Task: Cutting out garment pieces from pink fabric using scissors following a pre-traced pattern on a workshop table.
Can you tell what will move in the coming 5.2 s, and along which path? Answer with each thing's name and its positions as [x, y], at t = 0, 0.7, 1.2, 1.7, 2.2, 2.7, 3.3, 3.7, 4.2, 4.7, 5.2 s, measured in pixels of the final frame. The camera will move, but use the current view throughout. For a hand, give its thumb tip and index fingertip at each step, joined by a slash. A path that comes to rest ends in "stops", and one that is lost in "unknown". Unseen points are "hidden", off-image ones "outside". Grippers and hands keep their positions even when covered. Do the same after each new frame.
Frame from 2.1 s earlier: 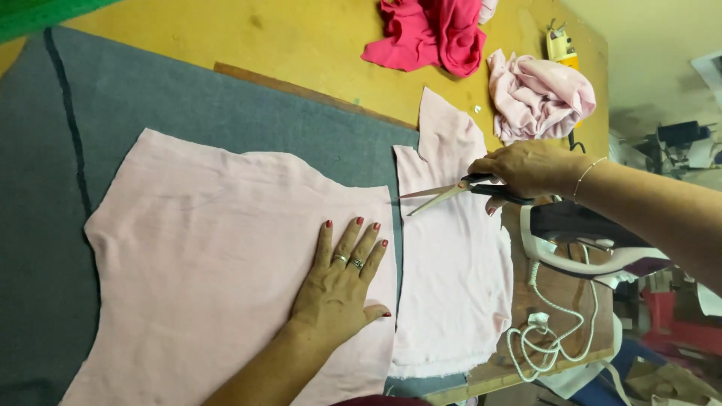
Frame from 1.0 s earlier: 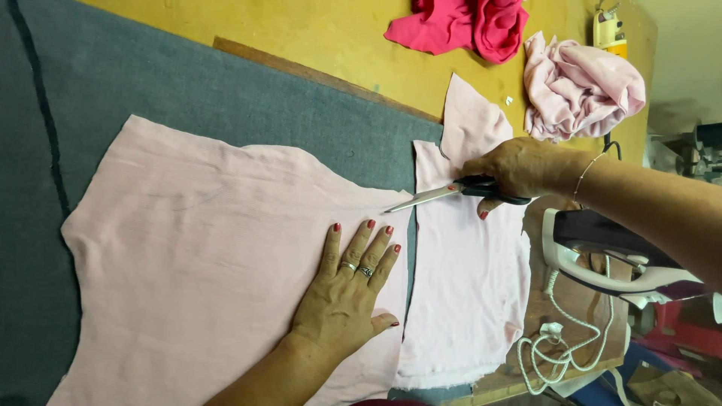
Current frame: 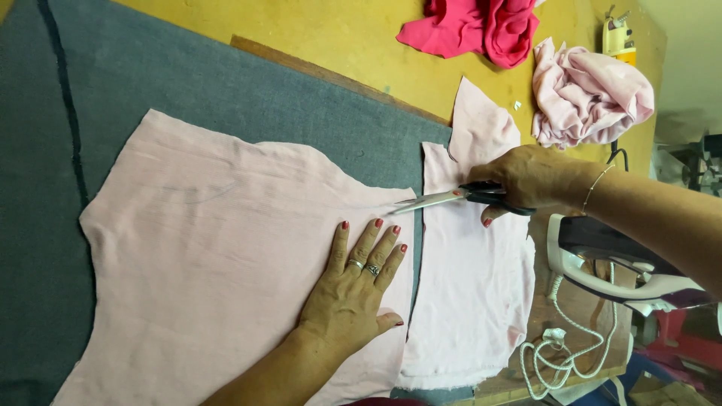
scissors with black and red handles: [459, 194] [434, 203] [416, 213] [400, 215] [374, 223] [332, 237] [313, 228] [343, 197] [311, 156] [321, 155] [291, 184]
left hand: [405, 319]/[405, 246] [356, 320]/[350, 250] [305, 314]/[289, 248] [305, 316]/[287, 247] [303, 317]/[283, 246] [306, 316]/[277, 245] [305, 316]/[274, 241] [281, 278]/[203, 224] [282, 279]/[206, 224] [284, 281]/[203, 225] [234, 286]/[143, 225]
right hand: [484, 223]/[468, 187] [458, 240]/[447, 196] [438, 253]/[422, 208] [424, 260]/[410, 211] [387, 274]/[378, 220] [336, 295]/[353, 260] [318, 285]/[339, 265] [365, 245]/[356, 194] [347, 197]/[337, 148] [354, 192]/[348, 146] [320, 236]/[319, 178]

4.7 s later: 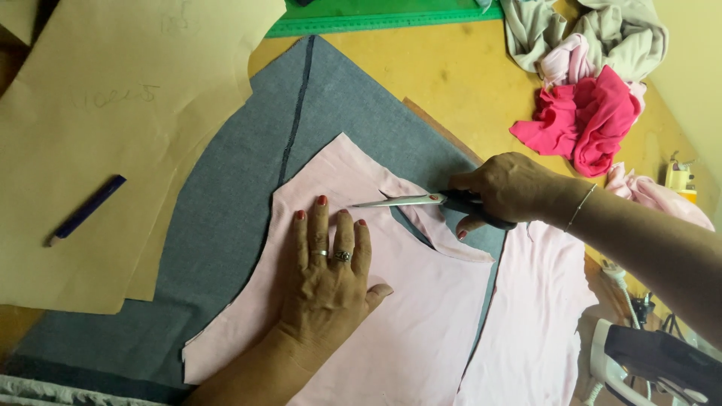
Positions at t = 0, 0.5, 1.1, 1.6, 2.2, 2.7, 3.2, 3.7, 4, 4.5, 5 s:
scissors with black and red handles: [435, 198] [415, 214] [402, 224] [388, 222] [420, 161] [464, 157] [454, 189] [477, 259] [442, 256] [439, 257] [431, 256]
wide pink fabric offcut strip: [417, 212] [417, 212] [417, 212] [417, 212] [417, 212] [427, 210] [426, 201] [415, 145] stops
left hand: [389, 290]/[361, 223] [354, 280]/[329, 209] [351, 281]/[317, 207] [351, 281]/[316, 207] [351, 282]/[317, 208] [365, 213]/[369, 179] [384, 151]/[373, 148] [385, 292]/[383, 238] [386, 292]/[378, 234] [388, 292]/[384, 234] [387, 291]/[384, 235]
right hand: [457, 236]/[459, 198] [431, 261]/[436, 216] [410, 274]/[417, 241] [392, 274]/[415, 245] [410, 217]/[432, 192] [475, 189]/[485, 163] [452, 227]/[472, 196] [487, 297]/[499, 273] [450, 298]/[466, 269] [443, 302]/[459, 274] [427, 296]/[445, 276]

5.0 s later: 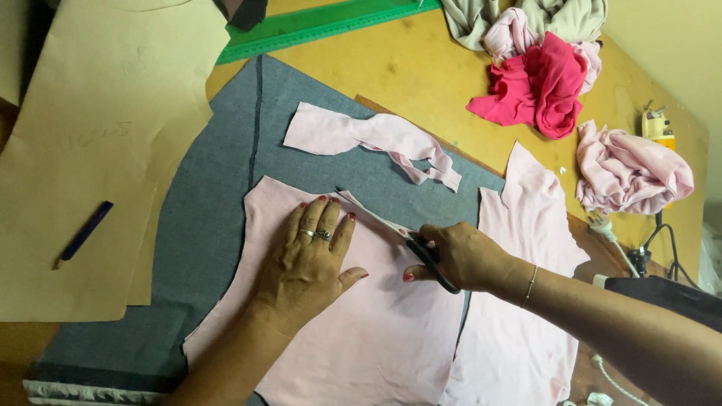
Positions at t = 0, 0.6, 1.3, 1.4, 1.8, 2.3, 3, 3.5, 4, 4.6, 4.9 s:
scissors with black and red handles: [404, 233] [404, 242] [432, 214] [437, 213] [417, 330] outside [446, 231] [481, 206] outside outside [423, 401]
pink fabric bodice panel: [342, 299] [342, 299] [342, 299] [342, 299] [342, 299] [342, 299] [333, 304] [351, 279] [353, 287] [345, 284] [345, 279]
left hand: [364, 270]/[350, 218] [366, 269]/[351, 216] [347, 271]/[343, 218] [303, 277]/[298, 239] outside outside [296, 225]/[294, 195] [308, 189]/[305, 163] outside/[269, 382] [304, 398]/[312, 379] [305, 379]/[309, 372]
right hand: [404, 270]/[422, 250] [398, 274]/[413, 255] [432, 240]/[450, 213] [444, 240]/[454, 211] [416, 366]/[421, 313] outside [445, 266]/[456, 228] [471, 243]/[493, 212] outside outside outside

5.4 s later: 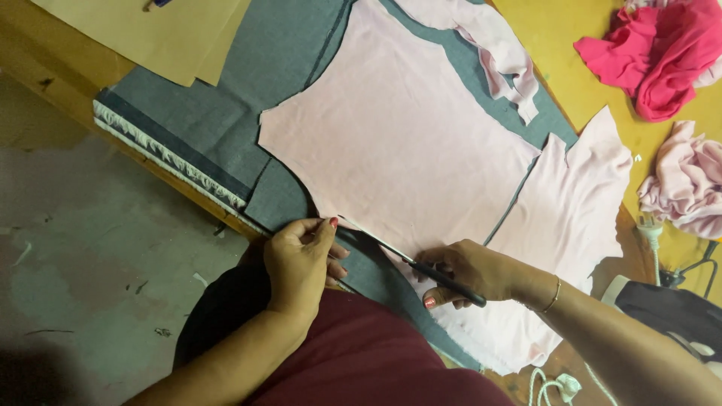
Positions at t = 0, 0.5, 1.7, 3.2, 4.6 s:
scissors with black and red handles: [412, 263] [409, 260] [386, 254] [393, 261] [403, 263]
thin pink fabric trimming: hidden hidden [358, 244] [350, 240] [338, 242]
left hand: [333, 221]/[335, 227] [327, 225]/[333, 229] [311, 236]/[303, 239] [302, 218]/[310, 232] [291, 229]/[293, 234]
right hand: [412, 303]/[418, 288] [409, 301]/[413, 282] [382, 301]/[392, 278] [392, 304]/[409, 293] [419, 316]/[409, 269]

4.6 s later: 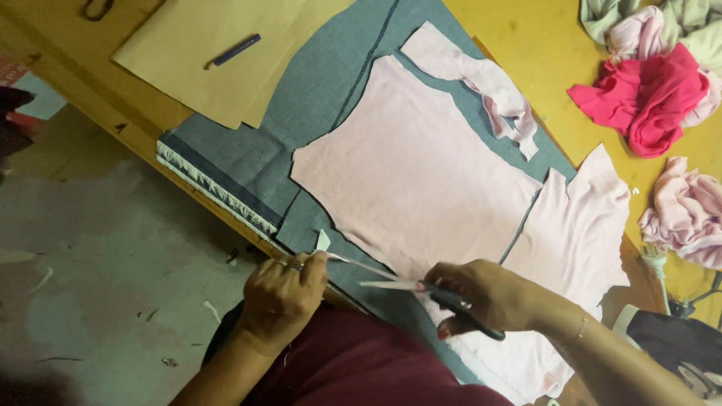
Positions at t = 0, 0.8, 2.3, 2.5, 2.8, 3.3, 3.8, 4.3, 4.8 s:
scissors with black and red handles: [420, 288] [505, 79] outside outside outside outside outside [553, 333] [544, 333]
pink fabric bodice panel: [415, 186] [415, 186] [415, 186] [415, 186] [415, 186] [415, 186] [415, 186] [413, 199] [386, 196]
wide pink fabric offcut strip: [476, 74] [473, 77] [463, 389] [463, 389] [464, 387] [456, 386] [479, 378] hidden hidden
thin pink fabric trimming: [361, 266] [323, 253] hidden hidden outside outside hidden hidden hidden
left hand: [319, 254]/[321, 258] [306, 243]/[317, 246] unknown
right hand: [435, 337]/[425, 293] [523, 121]/[536, 104] outside outside outside outside outside [550, 372]/[575, 363] [510, 255]/[507, 260]

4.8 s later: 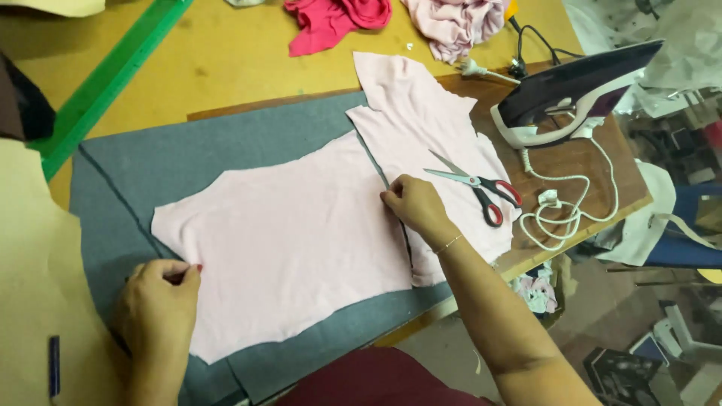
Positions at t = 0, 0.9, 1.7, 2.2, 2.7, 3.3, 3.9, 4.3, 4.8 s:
pink fabric bodice panel: [288, 246] [281, 253] [300, 249] [296, 245] [248, 183] [243, 157] [342, 321] [339, 300] [338, 283]
left hand: [193, 266]/[188, 271] [175, 275]/[168, 281] [205, 195]/[197, 195] [178, 170]/[174, 167] [173, 97]/[165, 95] [47, 69]/[27, 62] outside [300, 386]/[287, 387] [262, 283]/[257, 282]
right hand: [387, 191]/[392, 193] [388, 202]/[391, 208] [346, 178]/[349, 174] [347, 147]/[350, 141] [288, 98]/[273, 69] [345, 123]/[356, 104] [452, 345]/[446, 349] [437, 315]/[432, 307] [398, 250]/[394, 238]

